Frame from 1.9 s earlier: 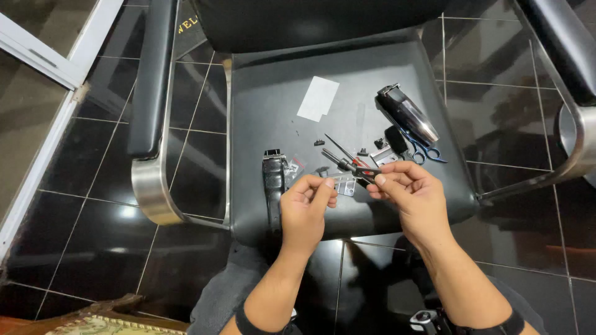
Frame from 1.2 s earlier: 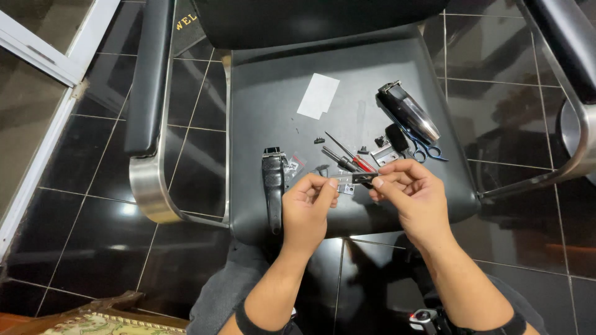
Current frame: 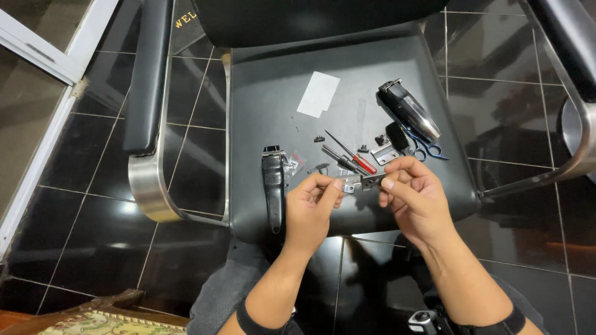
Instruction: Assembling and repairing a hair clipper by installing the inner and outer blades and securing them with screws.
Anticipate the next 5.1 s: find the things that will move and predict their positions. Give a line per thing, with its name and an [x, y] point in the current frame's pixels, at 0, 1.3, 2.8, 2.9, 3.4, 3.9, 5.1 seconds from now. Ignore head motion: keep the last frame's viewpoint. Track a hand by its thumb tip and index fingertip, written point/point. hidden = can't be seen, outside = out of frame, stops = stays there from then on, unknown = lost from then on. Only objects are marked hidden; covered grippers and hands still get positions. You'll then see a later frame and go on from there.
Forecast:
dark rectangular clipper blade: [373, 181] [366, 179] [434, 179] stops
thin silver clipper blade: [349, 181] [347, 181] [352, 186] [349, 186] [346, 183] [345, 185] [381, 223]
left hand: [338, 183]/[341, 188] [338, 183]/[341, 189] [340, 187]/[346, 188] [341, 188]/[345, 187] [338, 185]/[339, 184] [337, 186]/[338, 185] [373, 221]/[373, 221]
right hand: [387, 182]/[391, 170] [379, 182]/[384, 172] [369, 193]/[365, 181] [359, 191]/[355, 189] [423, 139]/[440, 119] [416, 133]/[430, 119] [414, 134]/[429, 117]

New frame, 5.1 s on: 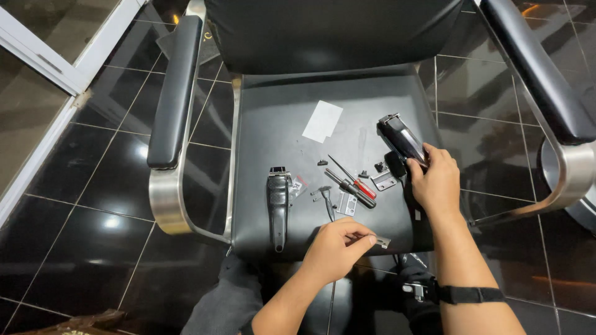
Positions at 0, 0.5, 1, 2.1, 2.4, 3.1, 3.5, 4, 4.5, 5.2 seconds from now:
black and silver hair clipper body with open head: [404, 140] [423, 130] [421, 173] [407, 195] [402, 193] [349, 223] [324, 232] [333, 239] [338, 241] [329, 233]
thin silver clipper blade: [380, 242] [362, 222] [331, 203] [340, 206] hidden hidden hidden hidden hidden hidden
small black plastic blade driver: [380, 167] [380, 167] [380, 167] [380, 167] [380, 167] [380, 167] [380, 167] [376, 167] [378, 164] [357, 199]
left hand: [373, 239]/[372, 239] [353, 221]/[354, 220] [327, 205]/[324, 198] [337, 209]/[333, 202] [340, 206]/[333, 200] [363, 227]/[356, 191] [326, 206]/[333, 211] [345, 219]/[347, 225] [350, 222]/[353, 226] [353, 223]/[343, 213]
right hand: [411, 160]/[425, 145] [428, 151]/[442, 137] [420, 204]/[402, 176] [400, 229]/[395, 198] [398, 231]/[392, 195] [348, 243]/[355, 212] [380, 189]/[380, 181] [378, 166]/[382, 162] [379, 165]/[382, 162] [367, 203]/[364, 195]

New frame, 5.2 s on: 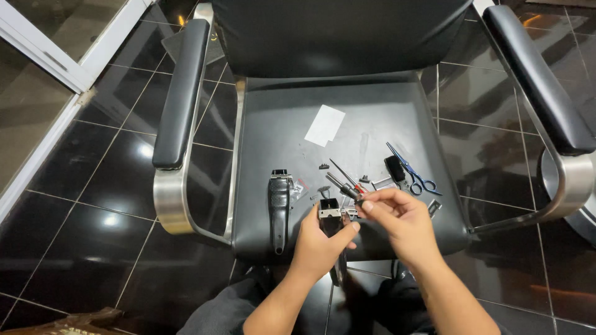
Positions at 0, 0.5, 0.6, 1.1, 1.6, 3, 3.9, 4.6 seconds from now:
black and silver hair clipper body with open head: [332, 234] [327, 225] [327, 225] [327, 222] stops
small black plastic blade driver: [359, 202] [355, 211] [354, 211] [352, 213] stops
left hand: [356, 226]/[346, 216] [348, 216]/[341, 203] [347, 217]/[339, 202] [350, 220]/[340, 207] [348, 219]/[337, 207] stops
right hand: [369, 205]/[366, 198] [357, 220]/[358, 208] [359, 220]/[359, 208] [359, 221]/[357, 209] [360, 222]/[357, 212] [361, 218]/[358, 209] stops

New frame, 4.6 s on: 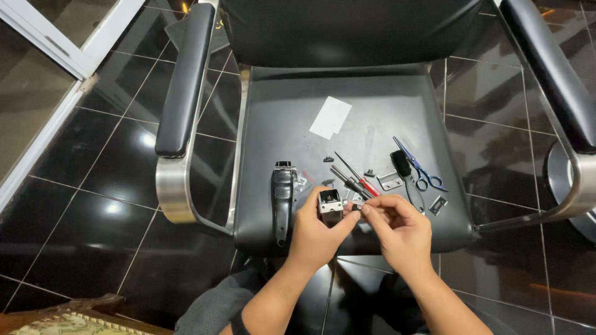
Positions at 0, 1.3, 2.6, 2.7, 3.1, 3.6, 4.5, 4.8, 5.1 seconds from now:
black and silver hair clipper body with open head: [332, 213] [334, 215] [343, 238] [342, 237] [343, 237] [353, 241] [332, 214] stops
small black plastic blade driver: [357, 207] [357, 209] [366, 218] [365, 219] [364, 217] [366, 216] [359, 206] stops
left hand: [357, 214]/[342, 202] [358, 214]/[342, 204] [366, 228]/[351, 220] [368, 229]/[350, 220] [365, 230]/[352, 219] [367, 234]/[359, 220] [358, 214]/[344, 200] [355, 210]/[341, 197] [353, 211]/[340, 198]
right hand: [369, 210]/[370, 204] [365, 208]/[370, 201] [374, 217]/[384, 212] [374, 217]/[382, 211] [373, 219]/[379, 211] [374, 218]/[379, 213] [369, 214]/[368, 201] [364, 215]/[364, 203] [367, 215]/[366, 209]

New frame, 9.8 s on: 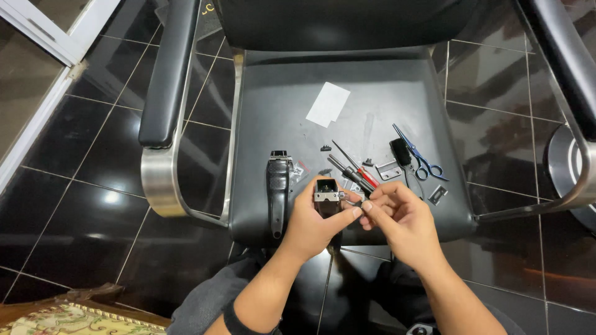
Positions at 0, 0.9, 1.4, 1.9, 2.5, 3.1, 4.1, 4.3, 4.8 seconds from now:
left hand: [356, 212]/[344, 196] [352, 206]/[339, 191] [353, 205]/[342, 189] [350, 202]/[340, 188] stops
right hand: [368, 206]/[370, 199] [361, 210]/[363, 199] [361, 210]/[364, 197] [359, 215]/[360, 199] [362, 211]/[364, 196] stops

